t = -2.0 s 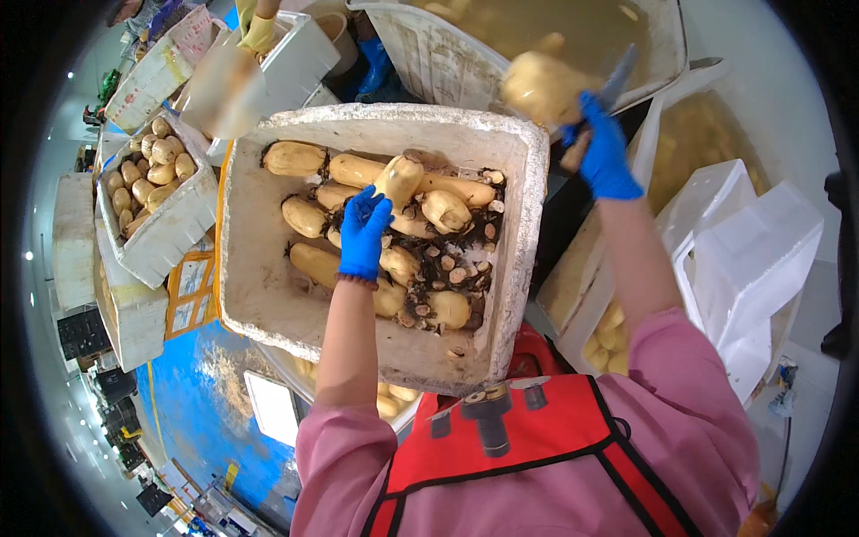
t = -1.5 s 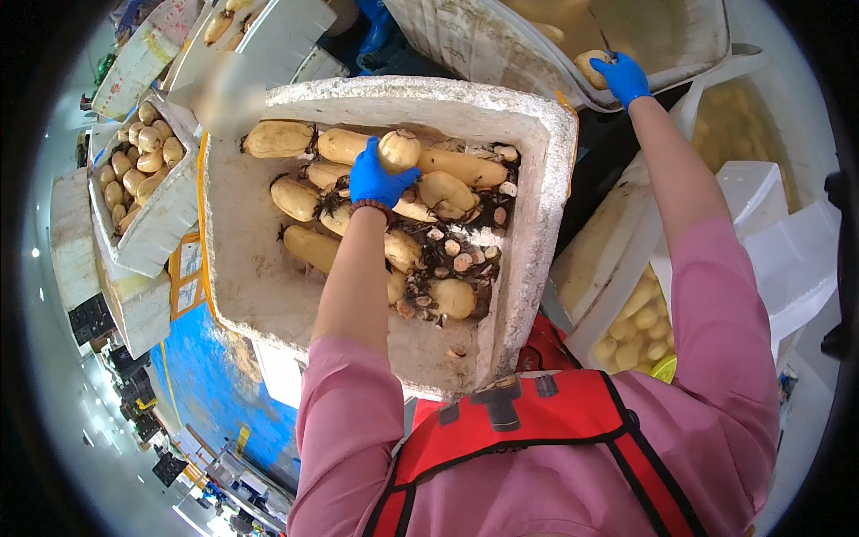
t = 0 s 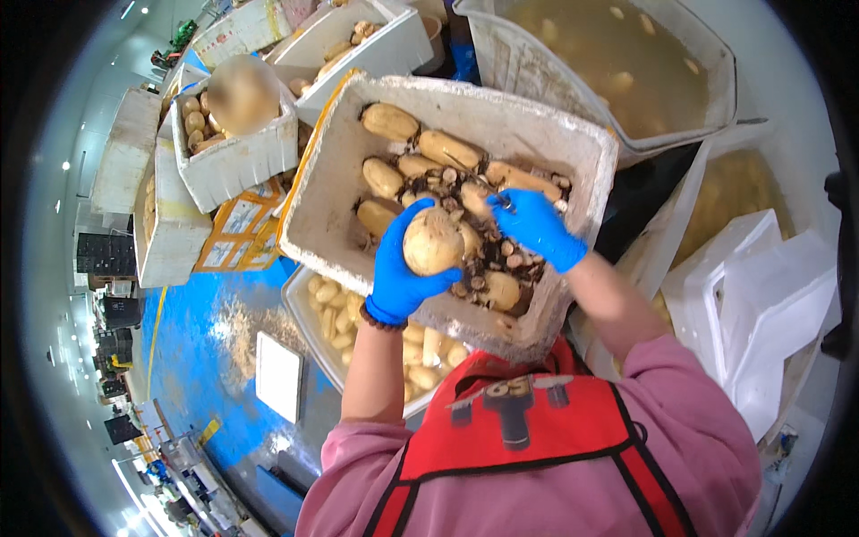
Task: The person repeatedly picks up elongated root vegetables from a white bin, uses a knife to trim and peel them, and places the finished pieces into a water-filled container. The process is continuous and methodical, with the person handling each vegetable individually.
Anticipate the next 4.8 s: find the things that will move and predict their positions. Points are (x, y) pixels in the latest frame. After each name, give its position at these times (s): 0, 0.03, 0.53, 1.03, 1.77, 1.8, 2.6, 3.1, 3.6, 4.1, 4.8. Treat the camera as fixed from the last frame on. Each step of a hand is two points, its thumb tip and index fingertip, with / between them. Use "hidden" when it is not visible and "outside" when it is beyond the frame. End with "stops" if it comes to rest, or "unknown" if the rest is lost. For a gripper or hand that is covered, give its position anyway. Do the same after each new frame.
knife: (491, 195) (487, 186) (530, 167) (506, 178) (448, 210) (441, 209) (479, 167) (680, 114) (643, 110) (660, 115) (447, 275)
plump lotus root segment: (432, 243) (434, 242) (462, 218) (477, 241) (438, 234) (432, 233) (420, 196) (646, 110) (637, 131) hidden hidden
oval lotus root segment: (468, 240) (468, 240) (468, 240) (468, 240) (468, 240) (468, 240) (468, 240) (466, 234) (464, 228) (457, 198) (401, 300)
dark-streaked lotus root segment: (417, 200) (417, 200) (417, 200) (417, 200) (417, 200) (417, 200) (417, 200) (417, 200) (417, 200) (422, 181) (407, 226)
oval lotus root segment: (383, 177) (383, 177) (383, 177) (383, 177) (383, 177) (383, 177) (383, 177) (383, 177) (383, 177) (400, 183) (401, 145)
left hand: (461, 265)/(426, 194) (461, 268)/(424, 196) (436, 234)/(435, 210) (479, 254)/(474, 214) (455, 252)/(438, 225) (450, 250)/(432, 225) (405, 191)/(431, 185) (479, 192)/(473, 195) (485, 238)/(434, 235) (431, 192)/(451, 186) (429, 320)/(397, 289)
right hand: (496, 208)/(495, 207) (490, 207)/(488, 208) (505, 185)/(499, 191) (496, 192)/(487, 175) (474, 215)/(474, 208) (467, 214)/(469, 208) (468, 196)/(462, 188) (661, 112)/(659, 126) (634, 120)/(648, 134) (638, 127)/(628, 123) (460, 293)/(465, 283)

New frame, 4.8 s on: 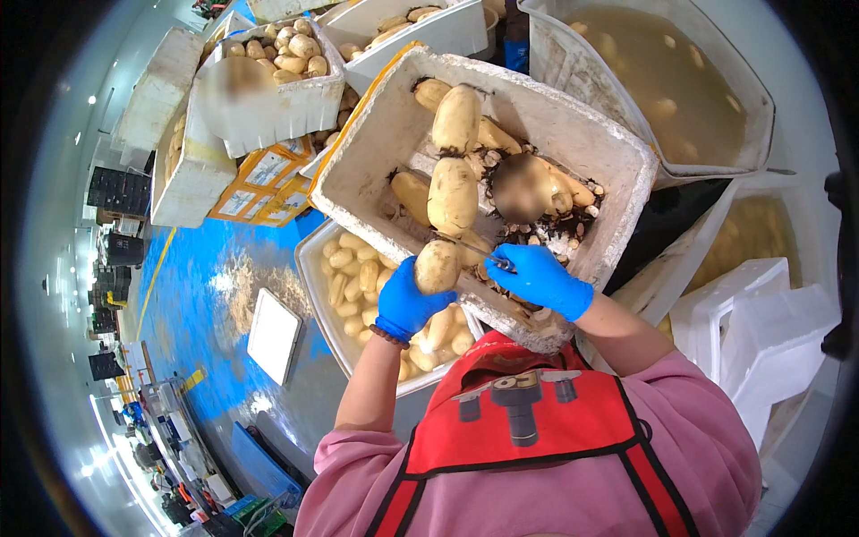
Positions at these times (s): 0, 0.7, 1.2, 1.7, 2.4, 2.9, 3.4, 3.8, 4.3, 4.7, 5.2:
knife: (481, 252) (473, 250) (501, 172) (511, 191) (553, 169) (498, 183) (491, 205) (504, 189) (489, 210) (540, 164) (667, 121)
oval lotus root segment: (438, 266) (445, 268) (469, 231) (444, 191) (448, 201) (478, 228) (480, 241) (486, 233) (478, 229) (478, 222) (616, 125)
dark-streaked lotus root segment: (452, 196) (473, 200) stops
oval lotus root segment: (456, 119) (495, 127) (515, 161) stops
left hand: (456, 294)/(427, 259) (458, 295)/(428, 252) (448, 239)/(448, 183) (415, 177)/(451, 168) (465, 218)/(442, 185) (476, 246)/(474, 211) (479, 254)/(485, 229) (485, 254)/(487, 221) (470, 252)/(483, 219) (493, 260)/(469, 192) (519, 168)/(484, 122)
right hand: (491, 272)/(496, 263) (486, 264)/(491, 264) (486, 195)/(484, 217) (493, 213)/(495, 187) (546, 174)/(553, 185) (497, 226)/(488, 184) (510, 229)/(487, 189) (517, 206)/(500, 179) (521, 222)/(509, 185) (545, 190)/(538, 175) (649, 128)/(631, 130)

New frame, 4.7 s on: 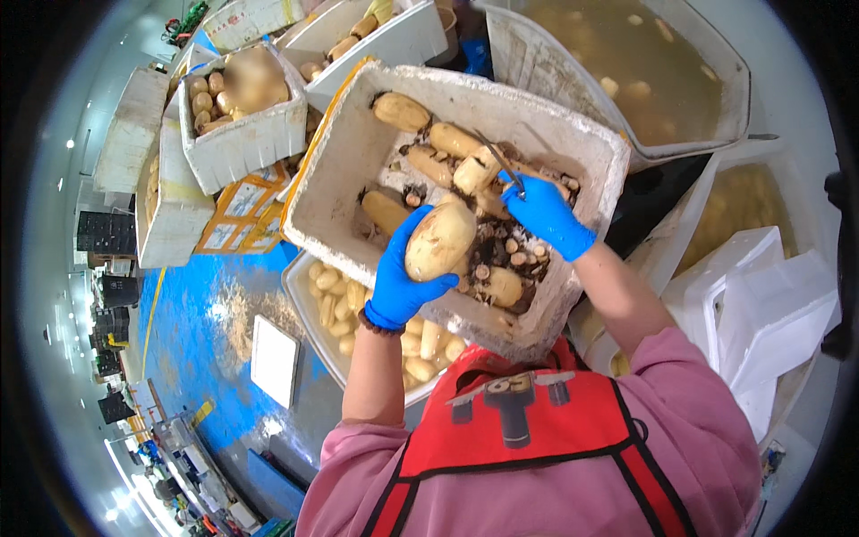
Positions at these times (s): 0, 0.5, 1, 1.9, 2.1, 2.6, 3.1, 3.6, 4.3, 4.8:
knife: (505, 165) (635, 103) (667, 119) (452, 196) (454, 191) (501, 122) (522, 186) (566, 114) (484, 216) (475, 217)
oval lotus root segment: (440, 240) (572, 121) (650, 136) hidden hidden hidden hidden hidden hidden hidden
dark-streaked lotus root segment: (447, 209) (447, 209) (457, 226) (476, 258) (459, 258) (464, 243) (473, 224) (524, 174) (492, 177) (491, 184)
oval lotus root segment: (476, 170) (476, 170) (481, 163) (455, 182) (458, 185) (439, 192) (384, 172) (449, 228) (458, 225) (459, 227)
left hand: (459, 277)/(429, 209) (480, 175)/(440, 131) (486, 183)/(460, 152) (475, 212)/(457, 177) (488, 216)/(455, 166) (466, 228)/(436, 155) (336, 177)/(373, 140) (452, 241)/(449, 192) (470, 242)/(451, 219) (475, 241)/(454, 220)
right hand: (513, 192)/(505, 177) (616, 113)/(598, 117) (647, 125)/(654, 136) (488, 187)/(473, 156) (505, 182)/(486, 148) (501, 158)/(493, 145) (507, 203)/(497, 215) (550, 130)/(546, 145) (493, 224)/(495, 225) (499, 234)/(500, 235)

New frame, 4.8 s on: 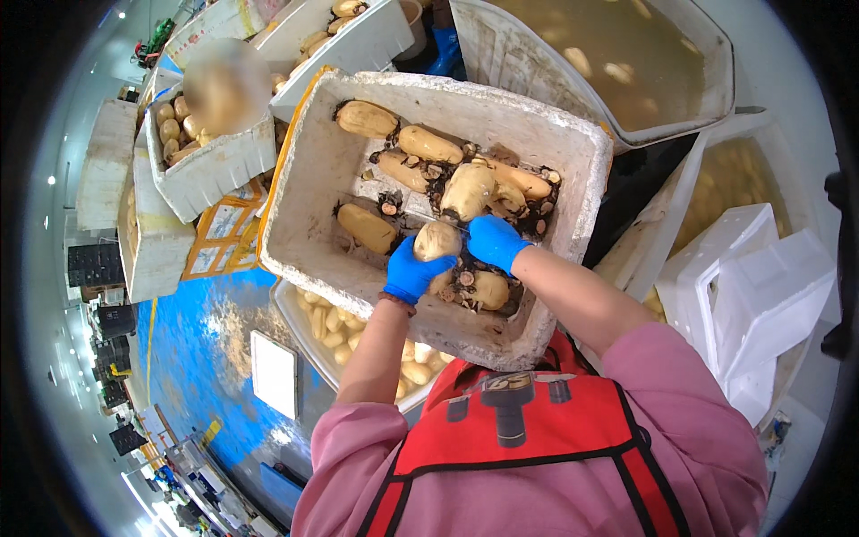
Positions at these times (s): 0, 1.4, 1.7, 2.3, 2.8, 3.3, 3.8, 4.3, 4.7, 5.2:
knife: (454, 227) (633, 94) (636, 77) (432, 221) (461, 194) (491, 166) (449, 227) (504, 173) (481, 170) (665, 99)
dark-streaked lotus root segment: (467, 192) (430, 217) (433, 201) (434, 225) (410, 229) (414, 215) (437, 236) (423, 235) (427, 191) (638, 109)
oval lotus root segment: (436, 243) (625, 120) hidden hidden hidden hidden hidden hidden hidden hidden
left hand: (454, 256)/(431, 234) (437, 235)/(426, 203) (442, 191)/(433, 182) (461, 238)/(439, 217) (439, 247)/(390, 206) (404, 233)/(391, 198) (459, 255)/(434, 223) (444, 267)/(413, 211) (400, 189)/(431, 172) (427, 202)/(417, 203)
right hand: (479, 242)/(481, 243) (621, 105)/(630, 121) (620, 90)/(613, 87) (469, 223)/(465, 209) (487, 186)/(501, 183) (463, 193)/(454, 193) (484, 226)/(480, 214) (519, 193)/(526, 192) (459, 208)/(452, 189) (646, 109)/(647, 116)

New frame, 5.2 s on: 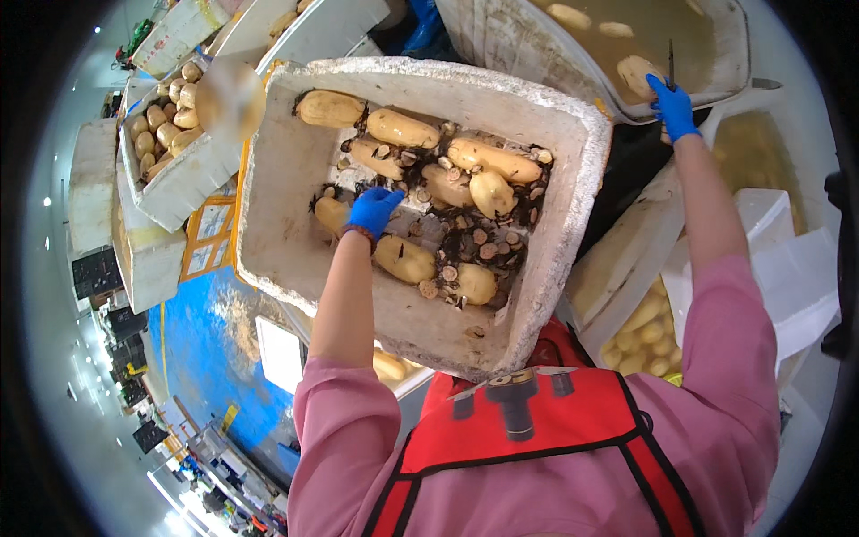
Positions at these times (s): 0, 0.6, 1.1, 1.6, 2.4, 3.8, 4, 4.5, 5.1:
knife: (671, 67) (640, 72) (604, 121) (529, 118) (413, 142) (378, 252) (372, 282) (364, 285) (367, 289)
long lotus root segment: (334, 216) (334, 216) (368, 148) (457, 157) (390, 210) (309, 329) (315, 336) (319, 341) (321, 342)
two-segment lotus root piece: (444, 273) (444, 273) (446, 262) (452, 279) (420, 308) (340, 273) (332, 280) (328, 281) (309, 282)
left hand: (403, 194)/(394, 193) (400, 245)/(386, 246) (425, 201)/(398, 185) (471, 218)/(447, 171) (440, 222)/(386, 179) (300, 365)/(279, 340) (317, 379)/(289, 347) (327, 378)/(294, 346) (330, 376)/(294, 346)
right hand: (649, 77)/(650, 85) (623, 89)/(624, 96) (567, 164)/(552, 146) (483, 151)/(490, 110) (441, 141)/(426, 121) (381, 291)/(383, 276) (393, 309)/(393, 299) (374, 301)/(377, 298) (384, 316)/(397, 317)

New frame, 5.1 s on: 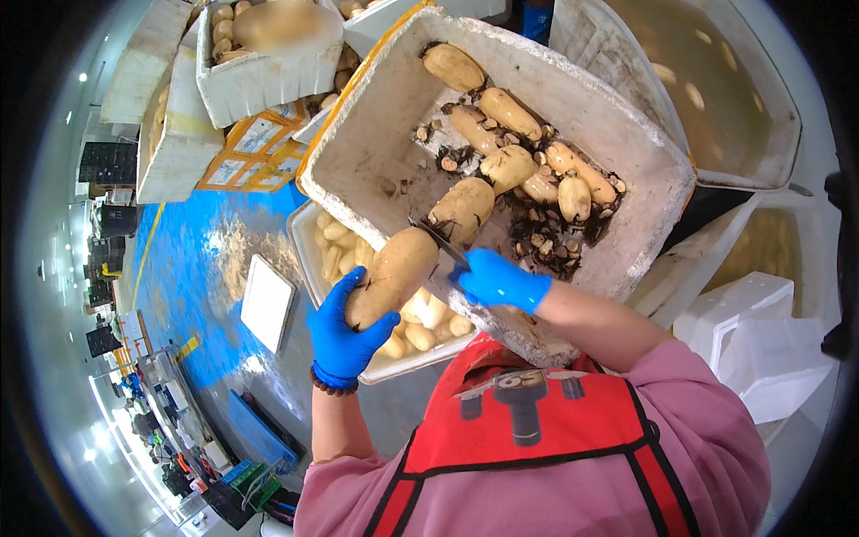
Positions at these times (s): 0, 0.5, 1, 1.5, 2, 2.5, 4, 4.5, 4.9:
knife: (443, 243) (446, 248) (486, 206) (532, 158) (556, 185) (548, 168) (753, 184) (573, 191) (497, 217)
long lotus root segment: (392, 277) (390, 274) (402, 277) (481, 216) (492, 206) (500, 206) (709, 137) (505, 180) (496, 215)
two-segment lotus root piece: (486, 188) (487, 186) (501, 174) stops
left hand: (394, 315)/(359, 272) (391, 315)/(359, 275) (387, 313)/(365, 277) (481, 243)/(454, 194) (521, 237)/(483, 181) (513, 241)/(487, 187) (523, 195)/(510, 157) (528, 194)/(499, 152) (518, 249)/(482, 185)
right hand: (453, 274)/(461, 281) (459, 281)/(465, 279) (443, 271)/(450, 264) (525, 200)/(506, 194) (547, 213)/(545, 187) (576, 193)/(583, 190) (736, 175)/(724, 177) (598, 211)/(600, 185) (552, 222)/(546, 208)

